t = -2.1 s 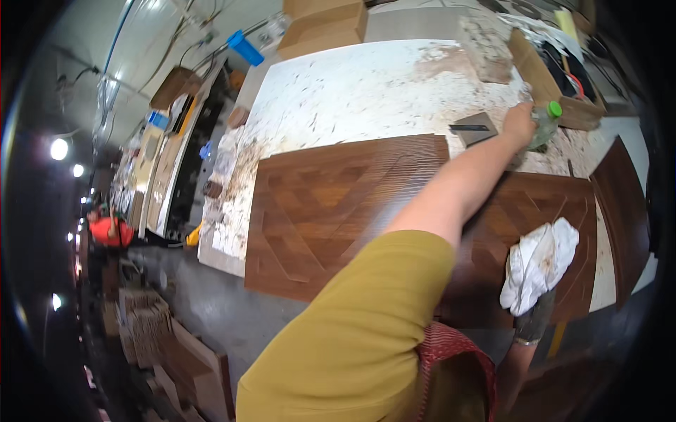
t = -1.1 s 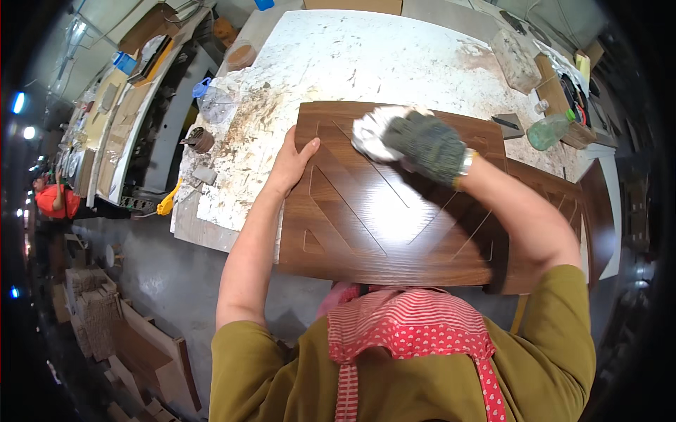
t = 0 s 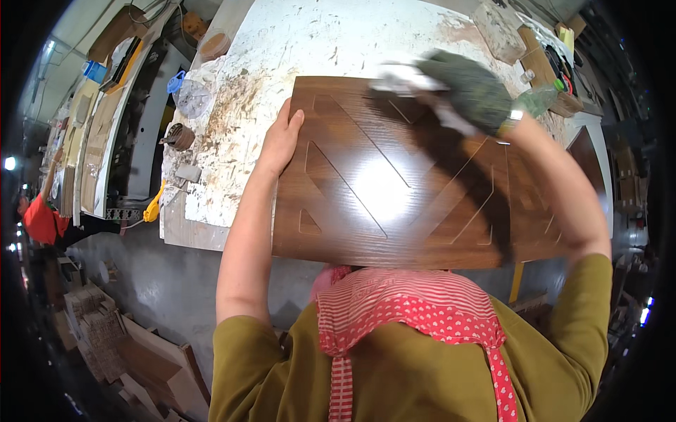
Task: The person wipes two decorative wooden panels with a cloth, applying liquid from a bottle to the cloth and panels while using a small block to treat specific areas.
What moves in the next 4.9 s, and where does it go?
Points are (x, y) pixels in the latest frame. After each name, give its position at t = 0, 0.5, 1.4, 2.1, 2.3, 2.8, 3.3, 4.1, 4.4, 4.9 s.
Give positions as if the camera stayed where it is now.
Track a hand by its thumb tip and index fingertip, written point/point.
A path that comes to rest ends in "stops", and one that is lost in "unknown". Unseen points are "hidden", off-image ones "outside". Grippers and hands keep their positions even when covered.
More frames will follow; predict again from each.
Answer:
white stained cloth: (410, 84) (458, 173) (331, 86) (355, 137) (339, 115) (437, 151) (474, 189) (502, 165) (495, 149) (508, 162)
grooved brown wooden panel: (389, 174) (391, 175) (392, 178) (389, 175) (391, 178) (393, 173) (384, 167) (390, 169) (388, 166) (416, 172)
left hand: (300, 112)/(291, 99) (306, 109)/(292, 101) (299, 114)/(289, 104) (305, 113)/(295, 106) (304, 111)/(295, 102) (303, 110)/(293, 102) (294, 111)/(283, 105) (294, 111)/(280, 103) (289, 114)/(273, 104) (455, 254)/(467, 211)
right hand: (428, 93)/(425, 88) (448, 166)/(449, 168) (350, 112)/(349, 109) (373, 145)/(358, 136) (361, 136)/(352, 125) (440, 202)/(437, 178) (476, 210)/(479, 192) (503, 203)/(496, 178) (503, 171)/(496, 153) (519, 191)/(518, 167)

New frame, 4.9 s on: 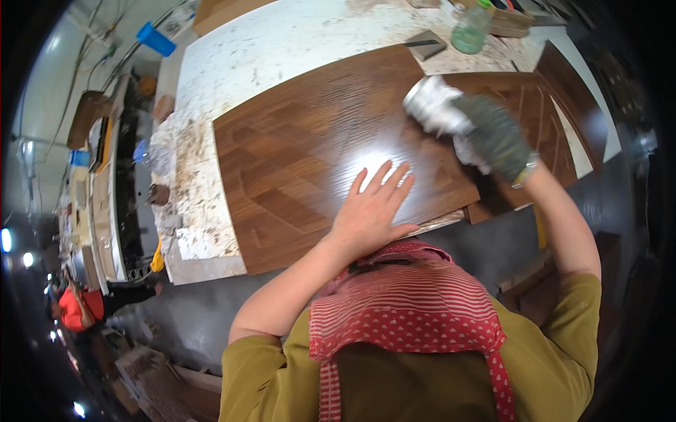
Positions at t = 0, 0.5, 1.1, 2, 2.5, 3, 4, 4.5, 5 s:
white stained cloth: (438, 109) (473, 143) (441, 157) (234, 135) (231, 145) (391, 98) (434, 95) (433, 95) (440, 96)
grooved brown wooden panel: (340, 158) (339, 151) (315, 159) (315, 158) (313, 166) (320, 162) (347, 162) stops
left hand: (413, 226)/(410, 178) (404, 171)/(403, 145) (430, 140)/(421, 114) (416, 211)/(409, 161) (412, 214)/(404, 165) (409, 212)/(404, 163) (157, 242)/(158, 242) (180, 228)/(183, 239) (172, 228)/(172, 231)
right hand: (465, 134)/(452, 109) (495, 130)/(467, 113) (454, 127)/(445, 107) (255, 136)/(240, 128) (246, 142)/(235, 137) (389, 84)/(374, 63) (452, 84)/(447, 75) (437, 79)/(427, 72) (440, 84)/(432, 74)

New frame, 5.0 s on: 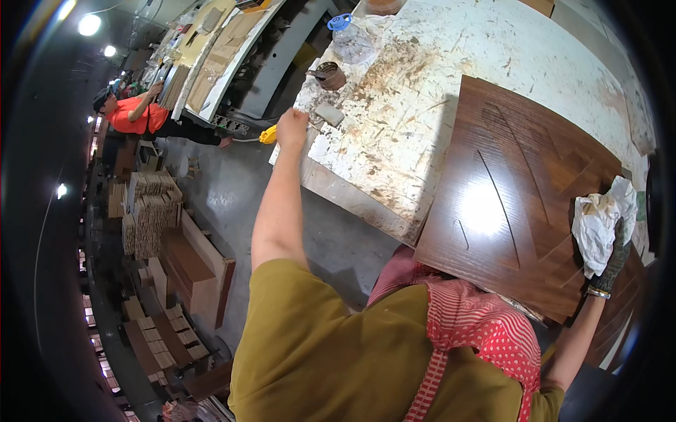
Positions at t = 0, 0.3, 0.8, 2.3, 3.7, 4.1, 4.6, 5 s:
white stained cloth: (602, 224) (601, 223) (596, 221) (591, 218) hidden (639, 256) (631, 296) (603, 340)
grooved brown wooden panel: (514, 197) (515, 195) (510, 193) (526, 198) (530, 210) (521, 205) (523, 200) (523, 200)
small gray block: (330, 113) (329, 113) (362, 93) (519, 97) (346, 118) (355, 124) (354, 119) (480, 84)
left hand: (308, 116)/(303, 118) (322, 116)/(327, 100) (340, 88)/(370, 85) (500, 98)/(492, 84) (344, 118)/(332, 101) (449, 146)/(444, 128) (345, 124)/(334, 118) (453, 94)/(447, 67)
right hand: (610, 218)/(610, 204) (609, 220)/(611, 205) (606, 232)/(613, 218) (610, 221)/(611, 214) unknown

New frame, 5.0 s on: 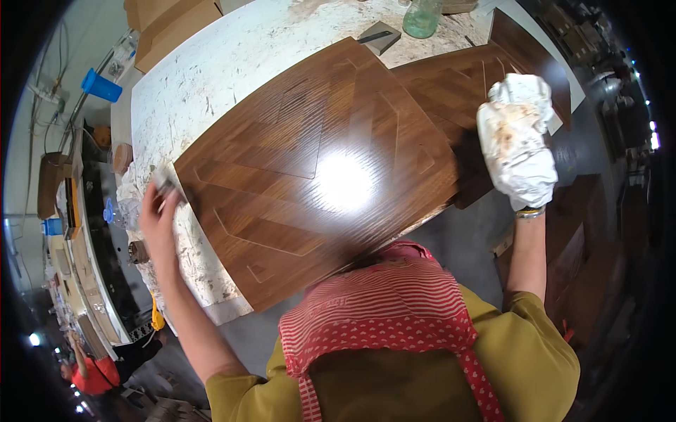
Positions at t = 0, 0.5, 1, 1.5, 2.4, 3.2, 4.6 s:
white stained cloth: (518, 142) (463, 176) (464, 177) (466, 172) (469, 166) (483, 149) (474, 159)
small gray block: (167, 183) (397, 97) (408, 105) (398, 99) (164, 167) (227, 271) (211, 260)
left hand: (177, 197)/(162, 181) (385, 112)/(380, 90) (390, 121)/(390, 98) (384, 116)/(381, 92) (148, 177)/(162, 158) (231, 276)/(221, 248) (225, 249)/(204, 264)
right hand: (510, 141)/(502, 119) (485, 164)/(468, 142) (488, 159)/(466, 135) unknown

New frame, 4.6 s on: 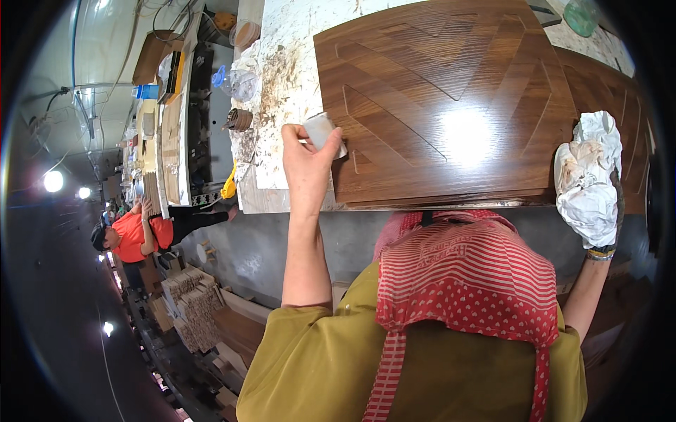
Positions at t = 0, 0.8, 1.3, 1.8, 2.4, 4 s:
white stained cloth: (588, 179) (586, 181) (585, 182) (597, 178) (628, 132) (551, 48)
small gray block: (324, 135) (334, 127) (309, 121) (248, 151) (253, 150) (253, 150)
left hand: (343, 131)/(313, 137) (348, 132)/(318, 134) (327, 127)/(298, 124) (256, 146)/(244, 147) (443, 190)/(452, 150) (477, 210)/(495, 187)

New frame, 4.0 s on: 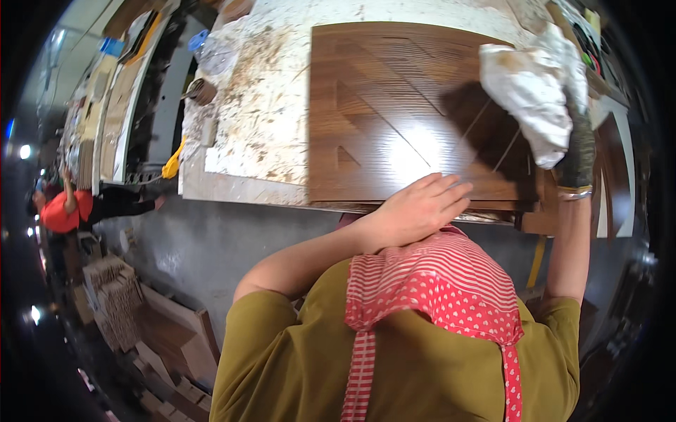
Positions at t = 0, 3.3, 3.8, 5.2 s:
white stained cloth: (531, 93) (555, 170) (609, 250) (603, 166)
grooved brown wooden panel: (423, 118) (429, 86) (571, 171) (543, 175)
left hand: (444, 219)/(463, 199) outside (554, 125)/(546, 113) (560, 168)/(567, 145)
right hand: (567, 98)/(557, 81) (561, 178)/(552, 156) (609, 249)/(613, 237) (611, 169)/(608, 164)

